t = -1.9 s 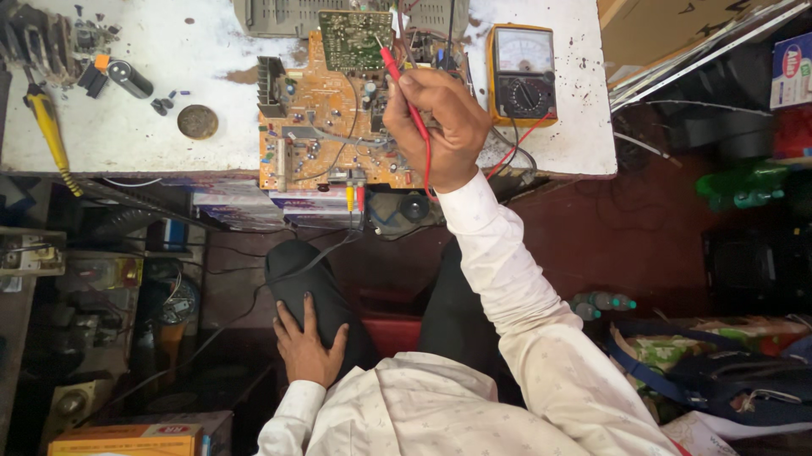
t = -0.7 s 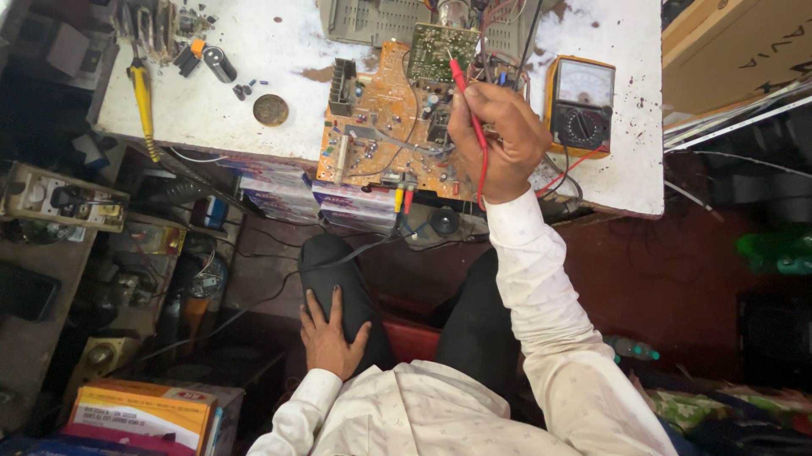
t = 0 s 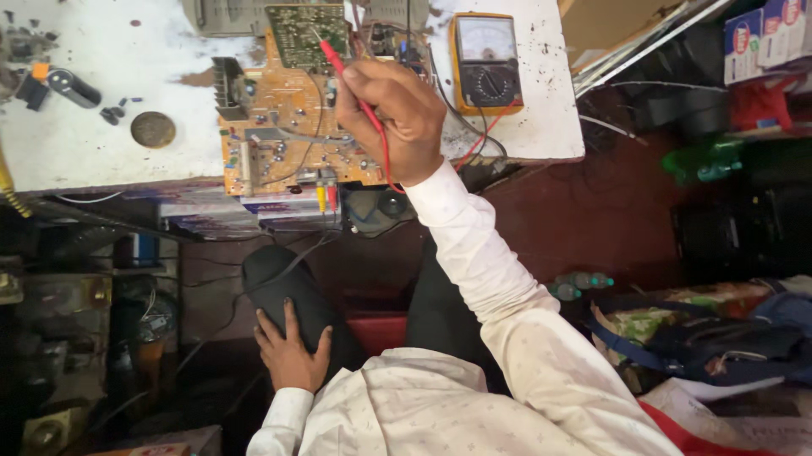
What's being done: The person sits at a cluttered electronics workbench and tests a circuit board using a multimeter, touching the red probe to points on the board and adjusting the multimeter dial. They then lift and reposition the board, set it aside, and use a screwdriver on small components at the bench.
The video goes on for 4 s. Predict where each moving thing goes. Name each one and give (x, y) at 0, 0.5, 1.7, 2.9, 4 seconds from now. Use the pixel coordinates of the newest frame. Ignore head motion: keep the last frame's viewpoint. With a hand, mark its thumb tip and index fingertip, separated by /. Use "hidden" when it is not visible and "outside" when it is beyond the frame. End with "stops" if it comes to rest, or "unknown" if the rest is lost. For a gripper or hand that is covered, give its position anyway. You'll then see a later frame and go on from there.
red multimeter probe: (343, 70) (342, 69) (347, 68) (351, 72) (367, 105)
right hand: (340, 88)/(352, 76) (340, 86)/(351, 77) (344, 81)/(358, 81) (347, 83)/(359, 82) (367, 110)/(378, 112)

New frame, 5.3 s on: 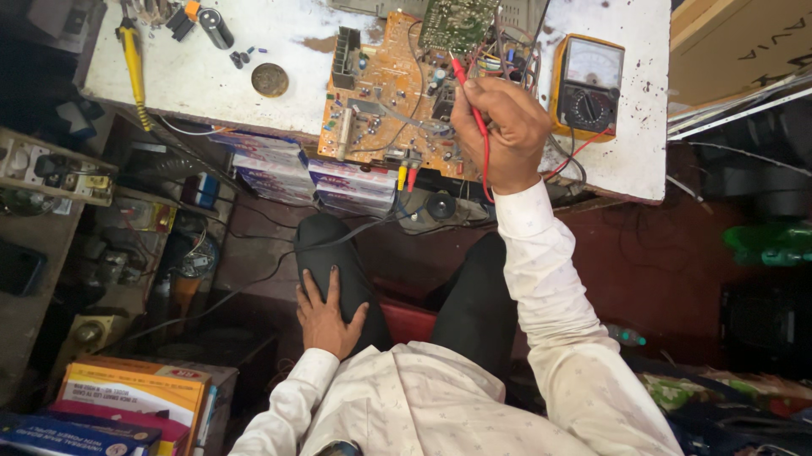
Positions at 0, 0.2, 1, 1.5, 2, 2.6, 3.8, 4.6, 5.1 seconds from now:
red multimeter probe: (466, 86) (463, 85) (465, 91) (467, 90) (466, 88) (464, 95) (661, 137) (629, 104) (625, 100)
right hand: (458, 94)/(468, 89) (457, 95)/(468, 89) (457, 99)/(467, 91) (459, 99)/(469, 91) (461, 98)/(472, 93) (459, 101)/(471, 100) (643, 114)/(641, 117) (593, 116)/(598, 105) (595, 113)/(594, 98)

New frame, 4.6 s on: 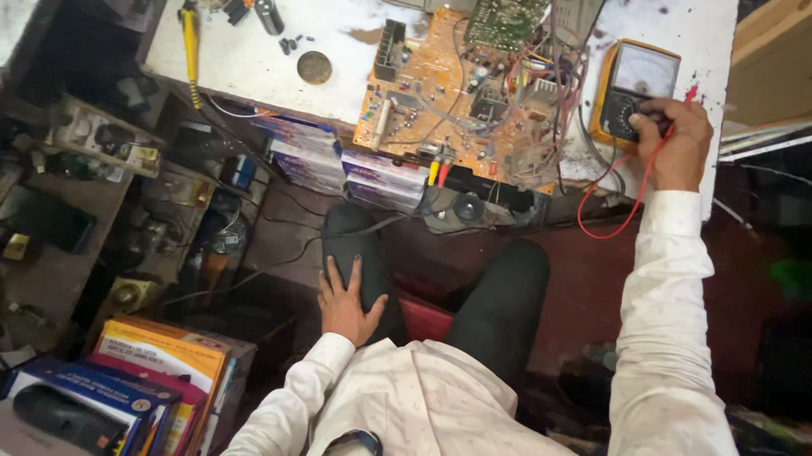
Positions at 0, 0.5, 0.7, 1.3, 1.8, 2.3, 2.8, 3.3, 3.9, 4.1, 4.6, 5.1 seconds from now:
red multimeter probe: (680, 114) (676, 110) (676, 108) (671, 111) (673, 109) (566, 139) (501, 86) (496, 82) stops
right hand: (638, 125)/(646, 113) (641, 122)/(641, 106) (639, 121)/(641, 104) (635, 123)/(639, 108) (638, 122)/(640, 108) (561, 143)/(573, 138) (496, 96)/(507, 92) (485, 90)/(498, 90) stops

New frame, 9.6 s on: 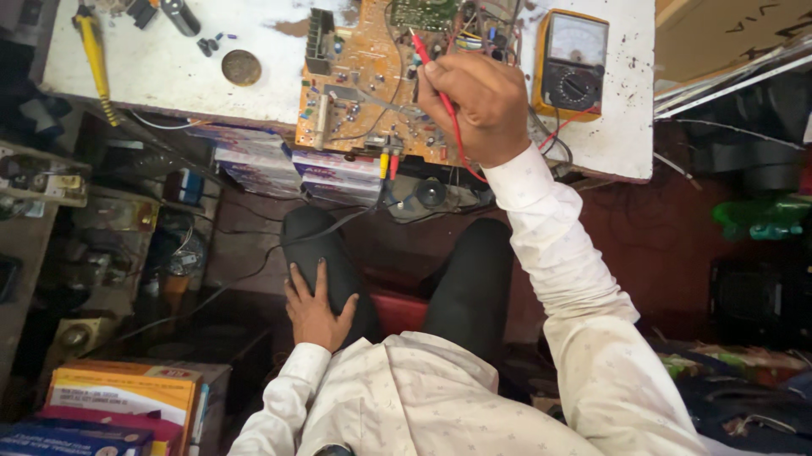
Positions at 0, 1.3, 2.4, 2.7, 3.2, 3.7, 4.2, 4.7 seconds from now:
red multimeter probe: (428, 62) (626, 121) (599, 81) (611, 65) outside (762, 120) (704, 262) (587, 272)
right hand: (419, 75)/(431, 71) (622, 123)/(629, 114) (592, 77)/(584, 70) (596, 59)/(593, 50) outside (753, 79)/(726, 92) (693, 242)/(687, 245) (582, 245)/(566, 245)

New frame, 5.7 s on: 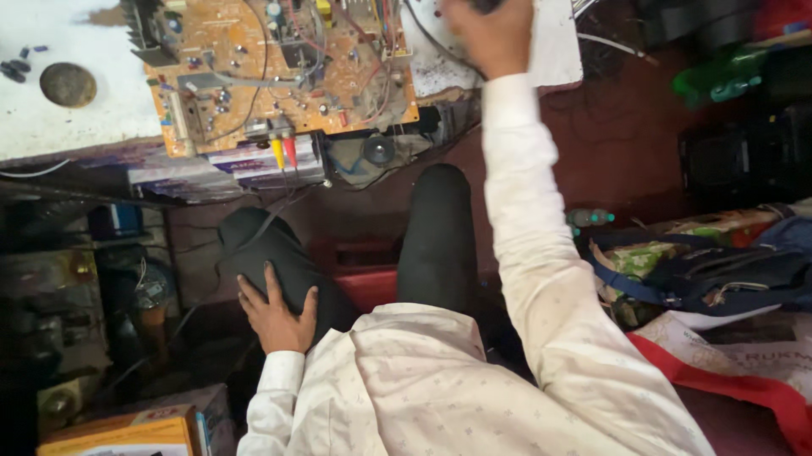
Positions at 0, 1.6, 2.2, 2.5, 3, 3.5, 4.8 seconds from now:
yellow analog multimeter: (482, 5) hidden outside outside outside hidden hidden
left hand: (315, 292)/(266, 264) (58, 287)/(54, 281) outside outside outside (124, 235)/(80, 221) (245, 129)/(186, 126)
right hand: (450, 2)/outside (481, 40)/(494, 35) (547, 207)/(555, 206) (519, 200)/(524, 195) (526, 215)/(526, 210) (471, 169)/(471, 161) (303, 139)/(291, 146)

